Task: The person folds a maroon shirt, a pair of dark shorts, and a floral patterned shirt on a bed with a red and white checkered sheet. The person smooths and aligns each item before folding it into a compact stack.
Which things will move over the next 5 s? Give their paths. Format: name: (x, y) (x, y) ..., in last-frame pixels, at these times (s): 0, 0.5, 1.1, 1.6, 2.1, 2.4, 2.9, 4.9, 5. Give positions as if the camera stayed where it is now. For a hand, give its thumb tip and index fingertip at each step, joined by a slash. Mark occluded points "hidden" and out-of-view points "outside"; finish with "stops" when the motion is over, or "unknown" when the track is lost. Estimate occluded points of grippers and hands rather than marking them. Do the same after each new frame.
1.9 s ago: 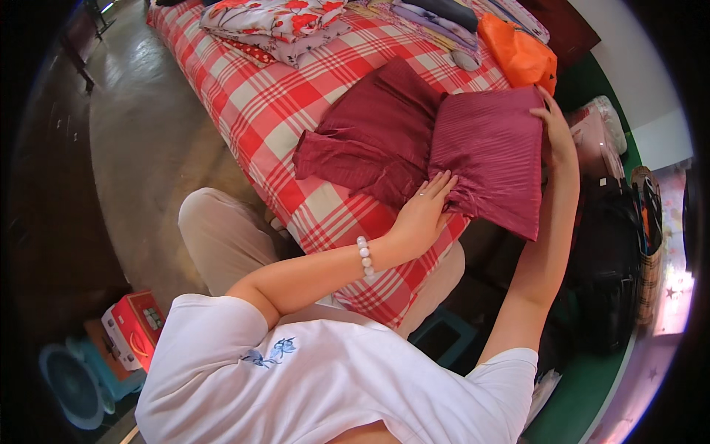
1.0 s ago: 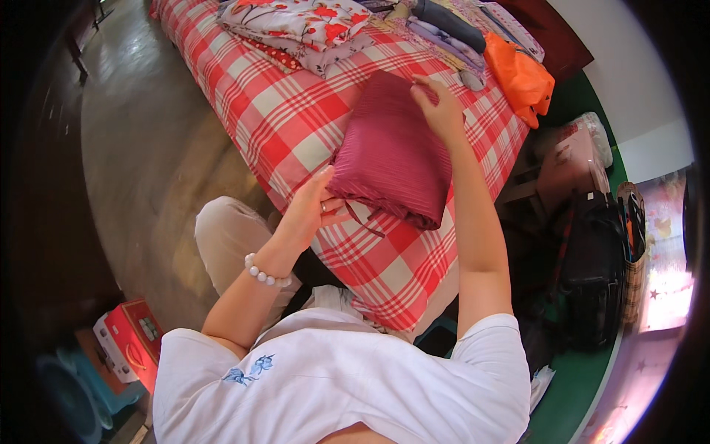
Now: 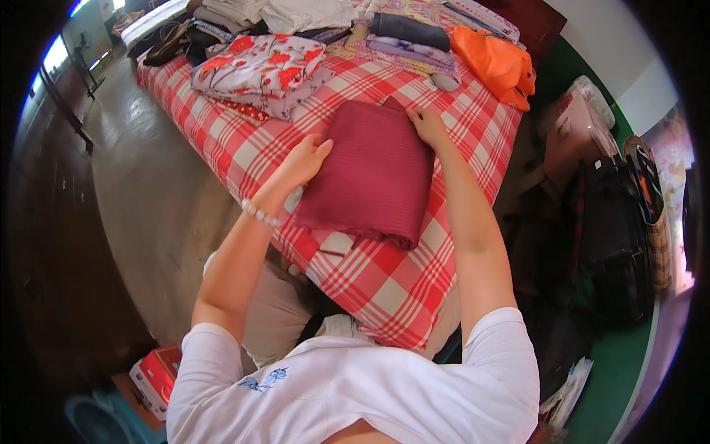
maroon striped shirt: (369, 173) (369, 184) (368, 187) (366, 189) (368, 174) (368, 177) (395, 100) (372, 200) (373, 199)
left hand: (327, 141)/(316, 136) (371, 110)/(367, 108) (372, 107)/(371, 107) (388, 110)/(384, 104) (315, 146)/(303, 144) (323, 186)/(316, 189) (293, 126)/(313, 107) (323, 144)/(311, 120) (330, 149)/(317, 116)
right hand: (406, 113)/(406, 114) (396, 111)/(394, 105) (388, 116)/(393, 123) (405, 118)/(421, 132) (425, 132)/(439, 118) (382, 110)/(388, 107) (480, 121)/(479, 107) (443, 168)/(458, 164) (441, 169)/(459, 159)

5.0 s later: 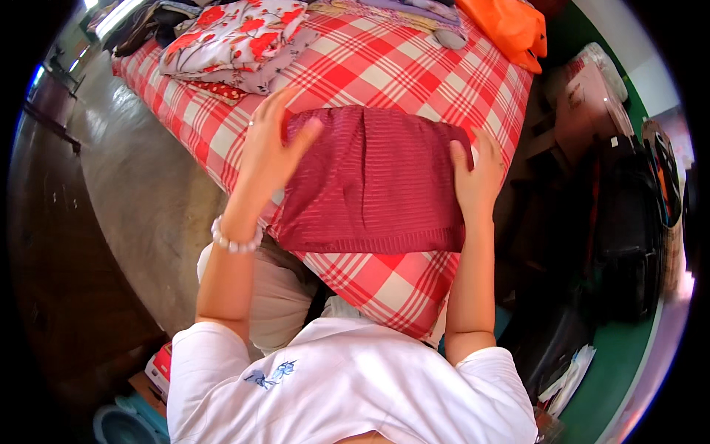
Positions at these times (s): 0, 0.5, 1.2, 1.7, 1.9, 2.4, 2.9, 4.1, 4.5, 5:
maroon striped shirt: (373, 181) (376, 180) (360, 163) (349, 167) (348, 174) (354, 176) (352, 172) (359, 183) (374, 174) (370, 178)
left hand: (318, 126)/(299, 88) (314, 157)/(314, 145) (276, 197)/(304, 184) (265, 221)/(266, 215) (287, 226)/(277, 219) (260, 210)/(252, 194) (277, 167)/(266, 150) (273, 183)/(267, 163) (288, 154)/(287, 142) (304, 198)/(260, 143)
right hand: (451, 143)/(471, 131) (460, 151)/(460, 150) (470, 172)/(463, 157) (422, 133)/(438, 150) (436, 141)/(449, 146) (472, 153)/(465, 158) (386, 101)/(403, 99) (457, 155)/(454, 144) (471, 146)/(471, 131) (466, 155)/(479, 141)

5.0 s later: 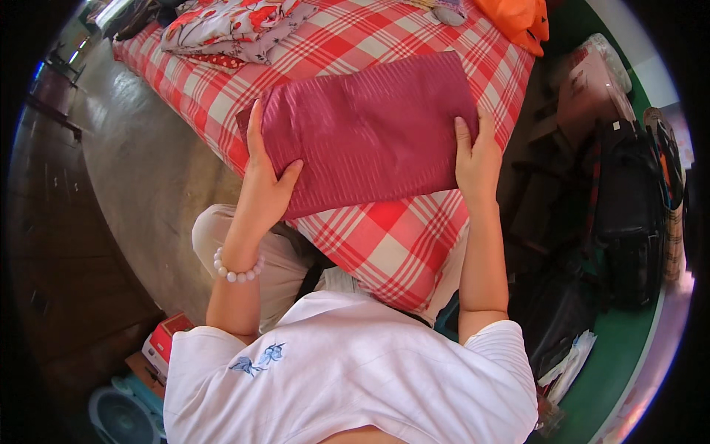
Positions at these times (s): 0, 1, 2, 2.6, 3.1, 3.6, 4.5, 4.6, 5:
maroon striped shirt: (364, 135) (367, 149) (333, 155) (339, 157) (333, 152) (325, 153) (334, 152) stops
left hand: (297, 156)/(255, 100) (306, 176)/(292, 129) (260, 120)/(257, 98) (311, 99)/(311, 87) (273, 99)/(271, 88) (271, 101)/(272, 95) (267, 126)/(264, 101) (285, 168)/(286, 136) (284, 174)/(288, 146)
right hand: (461, 117)/(475, 106) (448, 169)/(461, 148) (307, 108)/(285, 93) (332, 114)/(319, 107) (313, 122)/(292, 115) (337, 132)/(316, 123) (340, 131)/(315, 118) (333, 131)/(310, 121) (315, 130)/(294, 122)

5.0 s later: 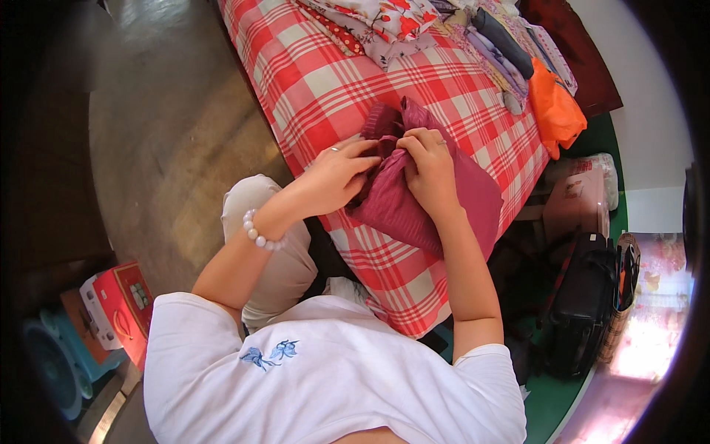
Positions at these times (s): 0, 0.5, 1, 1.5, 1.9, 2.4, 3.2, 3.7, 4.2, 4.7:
maroon striped shirt: (422, 189) (423, 183) (426, 186) (448, 198) (426, 192) (451, 200) (431, 195) (432, 191) (424, 189) (421, 185)
left hand: (362, 181)/(376, 157) (371, 197)/(357, 192) (356, 183)/(346, 167) (396, 178)/(406, 152) (478, 163)/(469, 146) (485, 157)/(484, 159) (476, 186)/(480, 175) (488, 188)/(488, 166) (407, 155)/(404, 124) (401, 141)/(403, 113)
right hand: (409, 158)/(400, 142) (405, 103)/(409, 103) (401, 101)/(406, 91) (497, 188)/(509, 179) (480, 223)/(482, 220) (476, 213)/(482, 205) (463, 249)/(477, 238) (484, 252)/(493, 244) (462, 221)/(481, 209) (456, 173)/(473, 165)

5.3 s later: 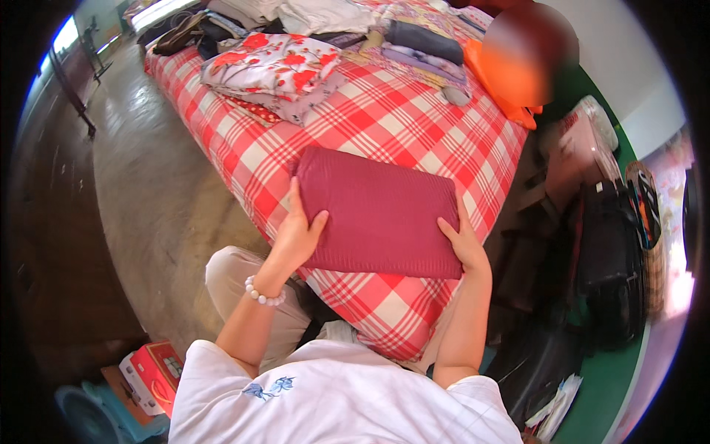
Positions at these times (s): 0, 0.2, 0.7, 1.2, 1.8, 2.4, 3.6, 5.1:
maroon striped shirt: (379, 213) (364, 204) (277, 50) (276, 63) stops
dark navy buttoned vest: (425, 41) (425, 41) (425, 41) (425, 41) (425, 41) (422, 42) (365, 147) (383, 159)
left hand: (326, 214)/(298, 184) (306, 185)/(300, 142) (231, 33)/(229, 21) (270, 39)/(263, 27) (365, 81)/(366, 60) (387, 142)/(393, 124) (303, 172)/(322, 173) (283, 217)/(276, 183)
right hand: (439, 219)/(457, 188) (443, 197)/(443, 173) (326, 52)/(335, 37) (296, 57)/(317, 35) (393, 71)/(398, 64) (444, 60)/(449, 64) (385, 219)/(369, 220) (524, 105)/(519, 109)

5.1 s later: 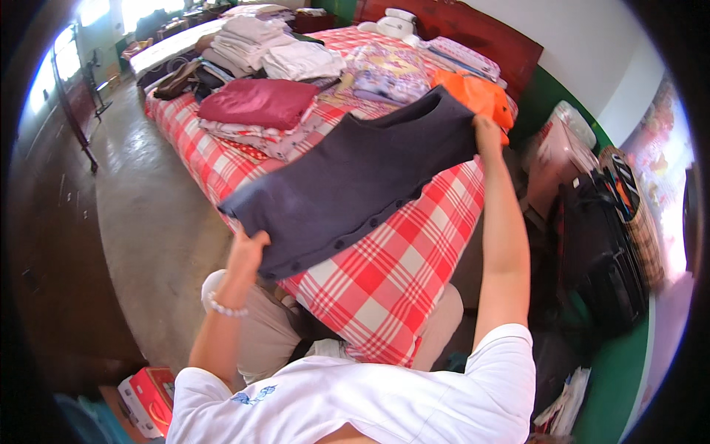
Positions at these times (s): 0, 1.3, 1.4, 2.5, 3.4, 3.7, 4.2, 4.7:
dark navy buttoned vest: (349, 183) (359, 230) (359, 230) (349, 230) (351, 231) (335, 233) (326, 236) (336, 234)
left hand: (266, 239)/(260, 212) (400, 194)/(409, 210) (396, 187)/(405, 207) (411, 283)/(414, 245) (425, 275)/(406, 240) (390, 262)/(402, 257) (389, 303)/(391, 290) (366, 295)/(367, 264)
right hand: (475, 116)/(473, 120) (453, 220)/(458, 201) (442, 224)/(448, 202) (426, 201)/(433, 202) (415, 160)/(418, 155) (363, 181)/(367, 168) (365, 213)/(369, 185) (407, 205)/(416, 195)

